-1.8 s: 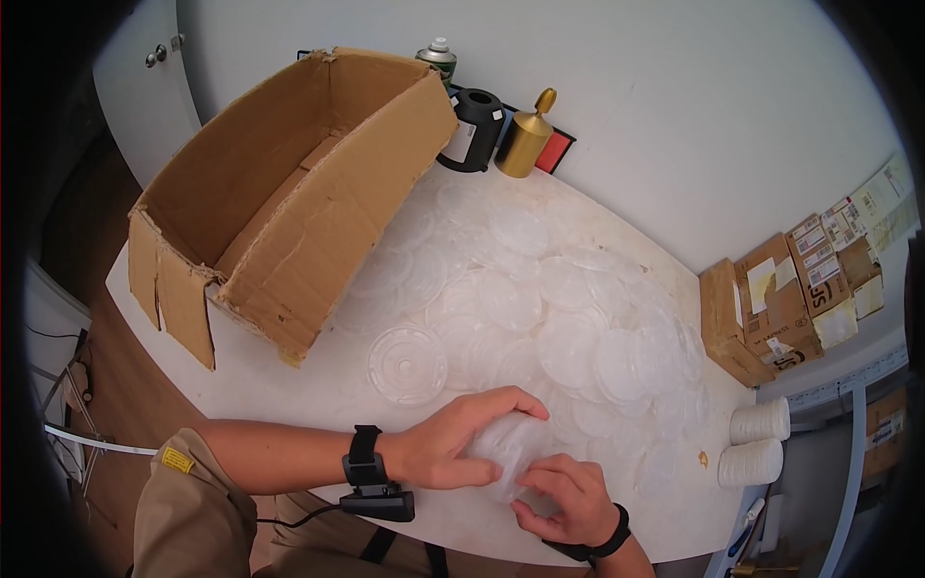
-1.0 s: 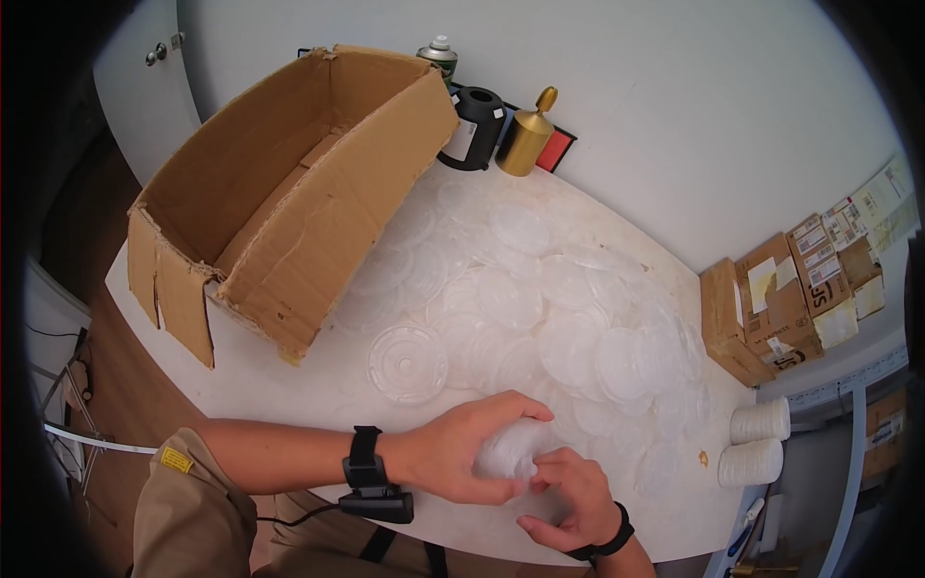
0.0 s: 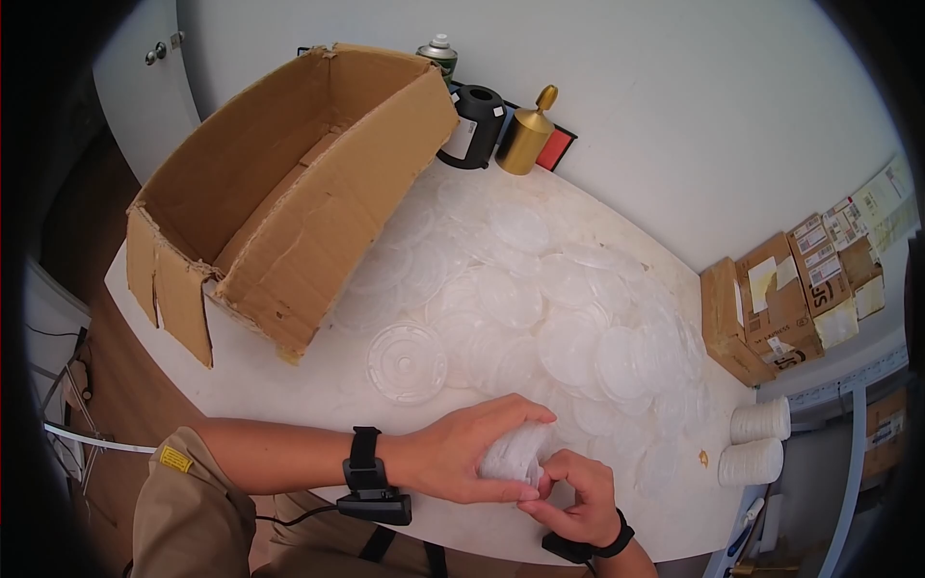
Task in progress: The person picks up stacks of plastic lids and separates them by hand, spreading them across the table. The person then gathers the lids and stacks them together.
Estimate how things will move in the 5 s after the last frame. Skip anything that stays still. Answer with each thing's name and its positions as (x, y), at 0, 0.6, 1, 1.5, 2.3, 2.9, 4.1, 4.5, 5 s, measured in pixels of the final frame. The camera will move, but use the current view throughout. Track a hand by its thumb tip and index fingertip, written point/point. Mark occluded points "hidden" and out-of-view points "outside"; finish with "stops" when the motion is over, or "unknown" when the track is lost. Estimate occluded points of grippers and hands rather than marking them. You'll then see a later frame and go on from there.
stack of translucent plastic lids: (515, 457) (513, 452) (502, 449) (501, 448) (500, 442) (491, 426) (501, 424) stops
clear plastic lid: hidden (562, 462) (636, 382) (663, 348) hidden hidden hidden hidden hidden
clear plastic lid: hidden hidden hidden hidden hidden hidden (528, 428) (554, 417) (712, 317)
left hand: (528, 494)/(550, 418) (516, 470)/(545, 411) (502, 445)/(529, 411) (500, 443)/(528, 410) (497, 405)/(526, 407) (490, 385)/(515, 380) (503, 453)/(538, 386) (513, 450)/(535, 379) (510, 447)/(535, 387)
right hand: (517, 503)/(538, 486) (576, 474)/(586, 470) (648, 425)/(656, 413) (667, 399)/(687, 370) (675, 570)/(672, 563) (482, 462)/(497, 456) (533, 459)/(540, 455) (580, 440)/(586, 439) (757, 342)/(745, 352)

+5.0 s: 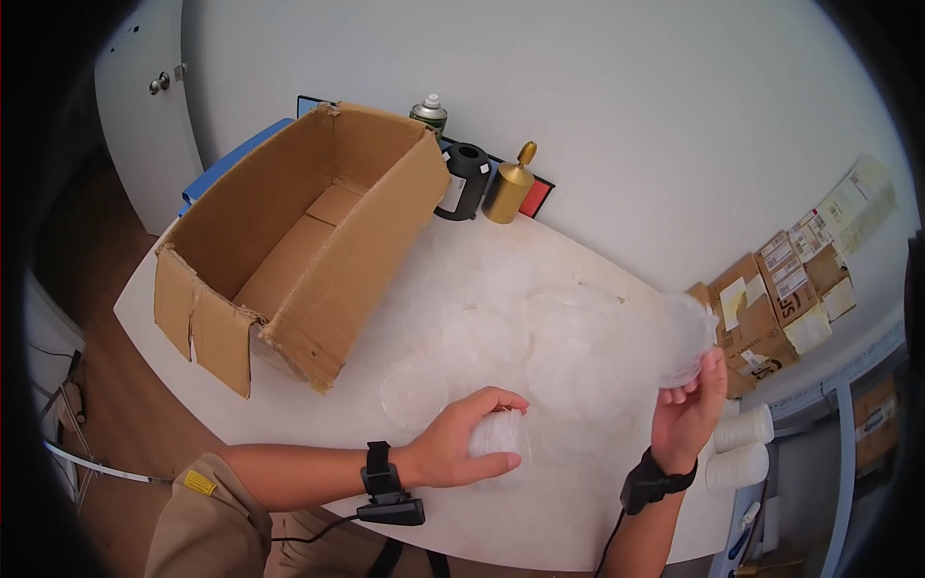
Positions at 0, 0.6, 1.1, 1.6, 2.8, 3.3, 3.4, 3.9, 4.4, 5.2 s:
stack of translucent plastic lids: (500, 441) (517, 449) (516, 446) (498, 432) (494, 436) (498, 442) stops
clear plastic lid: (673, 340) (827, 428) (809, 364) (641, 356) hidden hidden hidden hidden hidden hidden
clear plastic lid: hidden hidden hidden hidden (541, 440) (645, 366) hidden hidden hidden hidden
left hand: (507, 460)/(525, 409) (516, 462)/(532, 410) (517, 453)/(529, 403) (514, 449)/(521, 401) (521, 457)/(515, 403) (517, 464)/(521, 410) (521, 463)/(518, 410) (522, 466)/(519, 408) (521, 467)/(511, 408) (524, 474)/(526, 418)
right hand: (715, 356)/(705, 365) (812, 433)/(812, 433) (814, 395)/(809, 397) (642, 382)/(645, 379) (568, 454)/(567, 455) (649, 403)/(652, 397) (617, 427)/(620, 417) (537, 480)/(543, 474) (544, 473)/(545, 475) (544, 474)/(543, 477)

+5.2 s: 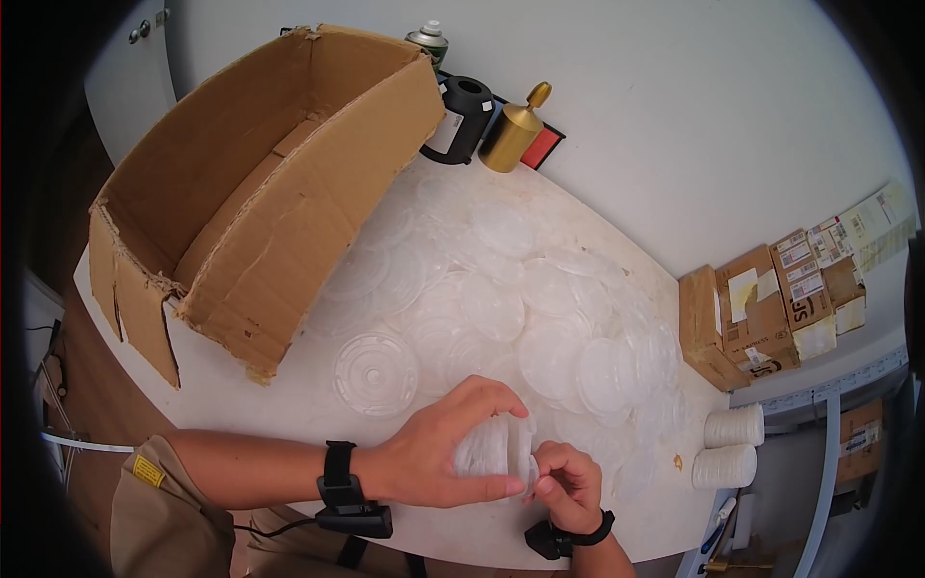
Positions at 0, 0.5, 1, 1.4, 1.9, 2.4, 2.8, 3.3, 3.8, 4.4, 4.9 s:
clear plastic lid: (525, 451) (529, 453) (661, 376) (633, 360) (633, 360) hidden hidden hidden hidden hidden hidden
clear plastic lid: hidden hidden hidden hidden hidden hidden hidden hidden (527, 442) (560, 334) (560, 334)
left hand: (515, 485)/(521, 417) (514, 488)/(514, 425) (507, 480)/(509, 425) (511, 479)/(508, 423) (514, 468)/(506, 417) (513, 466)/(506, 410) (509, 469)/(512, 409) (511, 468)/(511, 407) stops
right hand: (536, 479)/(533, 482) (546, 478)/(544, 477) (658, 423)/(655, 428) (621, 415)/(641, 388) (515, 496)/(529, 477) (579, 446)/(595, 429) (571, 445)/(583, 426) (517, 494)/(528, 486) (547, 476)/(553, 473) (553, 460)/(574, 425) (524, 490)/(530, 486)

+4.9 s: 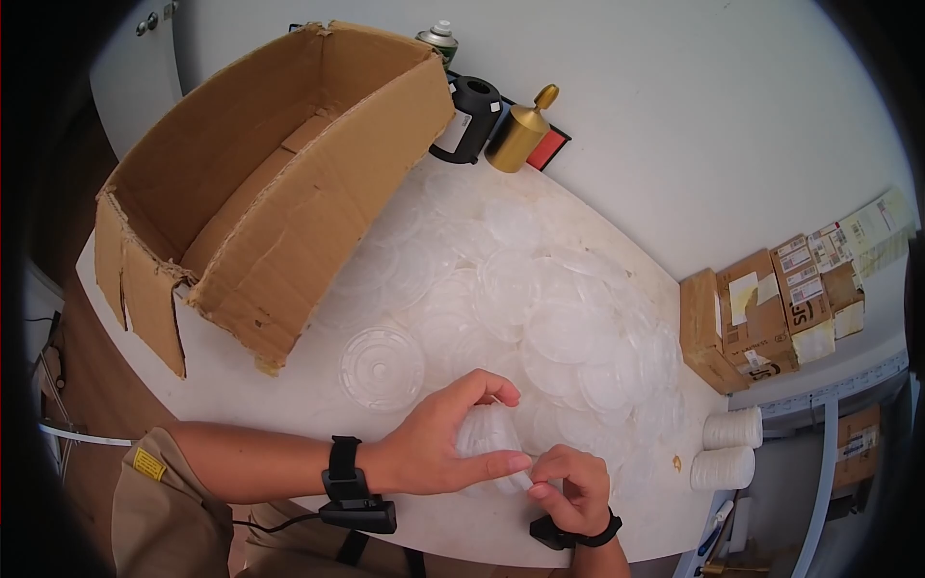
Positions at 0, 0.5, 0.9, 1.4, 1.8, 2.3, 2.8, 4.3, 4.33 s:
stack of translucent plastic lids: (490, 445) (485, 448) (484, 451) (481, 453) (478, 457) (481, 470) stops
left hand: (522, 465)/(514, 404) (505, 457)/(515, 403) (485, 444)/(511, 405) (484, 454)/(514, 411) (482, 458)/(513, 418) (495, 485)/(515, 446) (495, 489)/(520, 452) (487, 493)/(520, 456) (486, 493)/(521, 456)
right hand: (527, 485)/(533, 482) (527, 485)/(533, 481) (522, 487)/(527, 482) (512, 495)/(519, 491) (507, 498)/(516, 489) (496, 497)/(499, 489) (508, 498)/(508, 492) stops

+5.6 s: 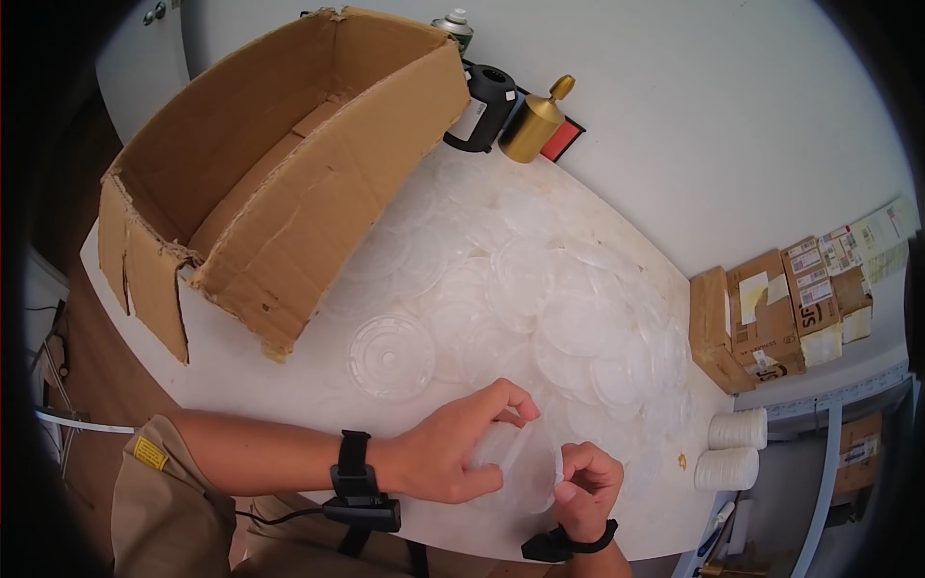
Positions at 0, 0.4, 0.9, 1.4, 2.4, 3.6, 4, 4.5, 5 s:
stack of translucent plastic lids: (499, 457) (500, 458) (508, 456) (512, 457) (497, 447) (546, 462) (550, 457) (546, 454) (574, 447)
clear plastic lid: (536, 465) (549, 457) (623, 398) (606, 355) (570, 273) stops
left hand: (492, 471)/(532, 415) (494, 459)/(527, 418) (489, 447)/(523, 405) (487, 446)/(532, 408) (501, 418)/(524, 393) (531, 503)/(542, 421) (526, 486)/(509, 457) (518, 476)/(514, 468) (507, 431)/(501, 425)
right hand: (554, 484)/(556, 479) (566, 461)/(570, 457) (639, 437)/(638, 437) (570, 441)/(590, 398) (524, 474)/(518, 450) (502, 513)/(580, 397) (511, 497)/(569, 389) (508, 491)/(562, 389) (555, 486)/(595, 389)

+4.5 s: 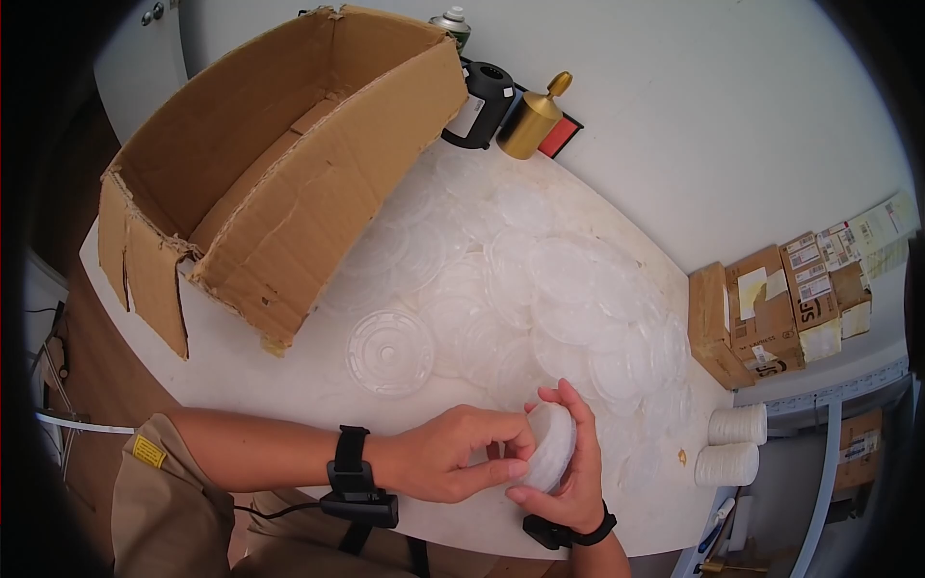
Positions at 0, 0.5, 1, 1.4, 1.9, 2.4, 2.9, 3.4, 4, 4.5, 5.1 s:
stack of translucent plastic lids: (546, 448) (574, 441) (573, 441) (554, 440) (563, 442) (554, 443) (545, 444) (564, 446) (559, 441) (548, 445) (546, 450)
clear plastic lid: hidden (527, 400) (460, 302) (441, 333) stops
clear plastic lid: hidden hidden hidden hidden (527, 394) (404, 369) stops
clear plastic lid: hidden hidden hidden hidden hidden hidden hidden (542, 421) (457, 356) stops
left hand: (518, 470)/(514, 462) (507, 424)/(501, 419) (485, 339)/(484, 326) (515, 479)/(520, 461) (510, 453)/(504, 445) (519, 488)/(513, 471) (513, 487)/(513, 479) (505, 449)/(500, 442) (508, 440)/(510, 425) (513, 485)/(514, 474) (512, 486)/(516, 482)
right hand: (508, 486)/(561, 383) (555, 480)/(594, 383) (562, 474)/(590, 378) (535, 480)/(564, 380) (548, 478)/(571, 381) (544, 482)/(559, 382) (521, 493)/(547, 382) (552, 483)/(568, 382) (537, 482)/(569, 378) (522, 488)/(550, 385) (518, 497)/(541, 388)

